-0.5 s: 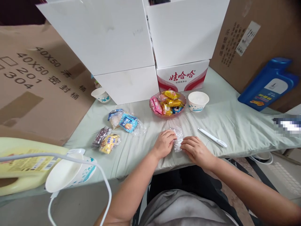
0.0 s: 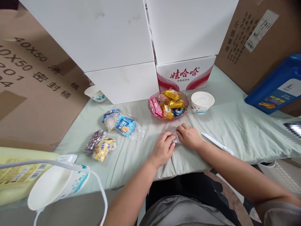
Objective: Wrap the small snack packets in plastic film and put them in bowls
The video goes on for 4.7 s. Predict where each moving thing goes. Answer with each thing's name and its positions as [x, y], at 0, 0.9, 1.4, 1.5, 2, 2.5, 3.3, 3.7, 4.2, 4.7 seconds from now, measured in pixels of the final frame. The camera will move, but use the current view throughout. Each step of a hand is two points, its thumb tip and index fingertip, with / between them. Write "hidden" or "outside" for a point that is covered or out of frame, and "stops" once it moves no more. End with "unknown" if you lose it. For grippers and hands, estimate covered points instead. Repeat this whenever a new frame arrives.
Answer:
clear plastic film: [176, 136] [198, 101] hidden hidden hidden hidden hidden hidden hidden hidden
light blue snack packet: [125, 126] [125, 126] [125, 126] [125, 126] [127, 127] [137, 132] [147, 136] [147, 135] [176, 145] [171, 145]
clear plastic film: [131, 129] [131, 129] [131, 129] [131, 129] [128, 128] [138, 133] [144, 136] [146, 136] [175, 146] [170, 148]
left hand: [172, 143]/[176, 137] [169, 142]/[172, 142] [157, 136]/[158, 131] [153, 136]/[148, 127] [121, 125]/[123, 122] [142, 136]/[139, 129] [154, 137]/[148, 125] [144, 132]/[145, 132] [172, 145]/[176, 143] [167, 153]/[166, 147]
right hand: [177, 131]/[177, 130] [196, 97]/[195, 98] [210, 142]/[209, 135] [210, 143]/[209, 135] [211, 143]/[209, 134] [211, 143]/[210, 134] [211, 142]/[210, 134] [211, 142]/[210, 134] [213, 142]/[210, 135] [180, 155]/[173, 148]

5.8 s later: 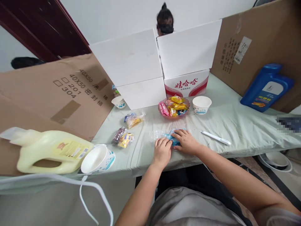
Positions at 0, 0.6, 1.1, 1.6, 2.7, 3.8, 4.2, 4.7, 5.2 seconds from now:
light blue snack packet: [172, 139] [172, 135] [178, 105] [176, 112] stops
clear plastic film: [167, 138] [166, 141] [171, 140] [168, 139] [177, 147] [171, 148] [166, 145] [168, 137] [175, 132]
left hand: [171, 146]/[174, 142] [162, 148]/[161, 141] [162, 149]/[162, 142] [162, 150]/[162, 146] [170, 162]/[174, 156] [150, 154]/[152, 156] [149, 150]/[148, 149] [151, 140]/[148, 141] [158, 129]/[156, 135]
right hand: [174, 146]/[171, 134] [175, 141]/[172, 133] [182, 108]/[177, 101] [180, 161]/[173, 148] [188, 133]/[186, 129] [194, 143]/[191, 143] [183, 140]/[182, 140] [187, 133]/[189, 131] [194, 125]/[193, 123]

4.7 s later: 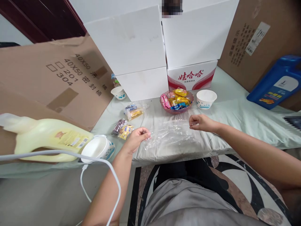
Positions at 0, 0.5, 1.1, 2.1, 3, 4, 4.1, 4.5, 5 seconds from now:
clear plastic film: [169, 131] [177, 126] [174, 130] [176, 132] [172, 135] [184, 129] [184, 130] [182, 133] [186, 130]
left hand: [152, 133]/[148, 135] [159, 123]/[157, 128] [156, 125]/[154, 129] [155, 135]/[156, 134] [180, 145]/[177, 133] [188, 153]/[186, 135] [188, 155]/[189, 140] [186, 151]/[189, 141] [179, 133]/[181, 134]
right hand: [190, 128]/[191, 126] [196, 120]/[195, 118] [185, 142]/[181, 135] [197, 130]/[194, 130] [190, 155]/[187, 137] [185, 126]/[184, 122] [185, 125]/[184, 120] [181, 132]/[176, 126] [186, 130]/[186, 126]

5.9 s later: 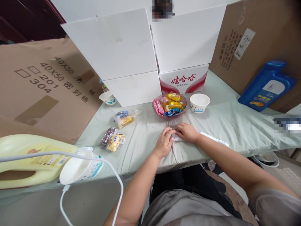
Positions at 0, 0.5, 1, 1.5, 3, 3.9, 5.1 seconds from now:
clear plastic film: [176, 135] [176, 134] [196, 92] hidden hidden hidden hidden
yellow snack packet: [127, 120] [127, 120] [127, 120] [127, 120] [139, 125] [171, 139] [171, 141]
clear plastic film: [128, 118] [128, 118] [128, 118] [128, 118] [139, 125] [171, 138] [168, 139]
white pen-shaped cutter: [214, 139] [214, 139] [214, 139] [214, 139] [209, 136] [191, 137] [206, 137]
left hand: [172, 138]/[175, 132] [174, 139]/[173, 133] [171, 137]/[173, 136] [172, 137]/[174, 137] [137, 121]/[140, 117] [165, 133]/[161, 128] [146, 134]/[150, 134]
right hand: [175, 132]/[175, 130] [178, 130]/[175, 129] [196, 98]/[192, 98] [193, 101]/[195, 103] [205, 136]/[205, 134] [186, 136]/[185, 131] [185, 132]/[180, 132]

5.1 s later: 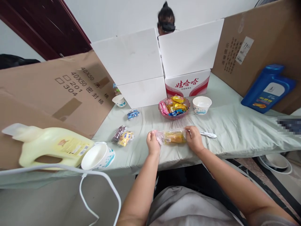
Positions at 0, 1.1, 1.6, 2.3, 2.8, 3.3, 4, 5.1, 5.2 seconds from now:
yellow snack packet: [174, 137] [177, 134] [174, 129] [169, 105] stops
clear plastic film: [171, 137] [175, 139] [178, 147] [180, 143] [180, 151] [181, 149] [175, 147] [176, 150] [176, 150]
left hand: [152, 131]/[155, 132] [176, 145]/[176, 139] [173, 148]/[174, 146] [175, 150]/[173, 139] [161, 144]/[159, 139] [167, 154]/[167, 147] [157, 161]/[159, 158] [154, 149]/[155, 150] [154, 149]/[154, 148]
right hand: [187, 131]/[183, 130] [181, 138]/[178, 133] [176, 132]/[174, 125] [174, 124]/[172, 122] [177, 155]/[174, 146] [189, 135]/[189, 131] [193, 142]/[188, 139] [199, 143]/[197, 137] [200, 142]/[198, 138]

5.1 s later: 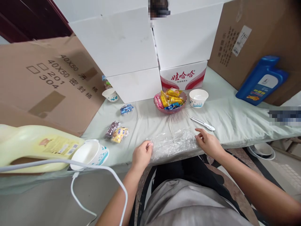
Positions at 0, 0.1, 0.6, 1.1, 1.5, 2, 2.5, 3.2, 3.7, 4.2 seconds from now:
clear plastic film: [173, 144] [173, 144] [173, 145] [171, 144] [178, 143] [179, 142] [174, 143] [169, 144] [168, 141] [170, 141]
left hand: [151, 144]/[152, 145] [151, 144]/[151, 144] [151, 144]/[150, 142] [181, 134]/[179, 132] [183, 131]/[182, 128] [187, 128]/[186, 123] [180, 134]/[180, 131] [161, 130]/[161, 127] [152, 128]/[150, 127] [150, 133]/[150, 134]
right hand: [196, 136]/[194, 131] [197, 135]/[195, 131] [198, 140]/[194, 134] [197, 140]/[194, 136] [188, 130]/[189, 124] [188, 131]/[186, 124] [189, 131]/[186, 125] [189, 131]/[186, 125] [190, 131]/[185, 124] [187, 129]/[187, 125]

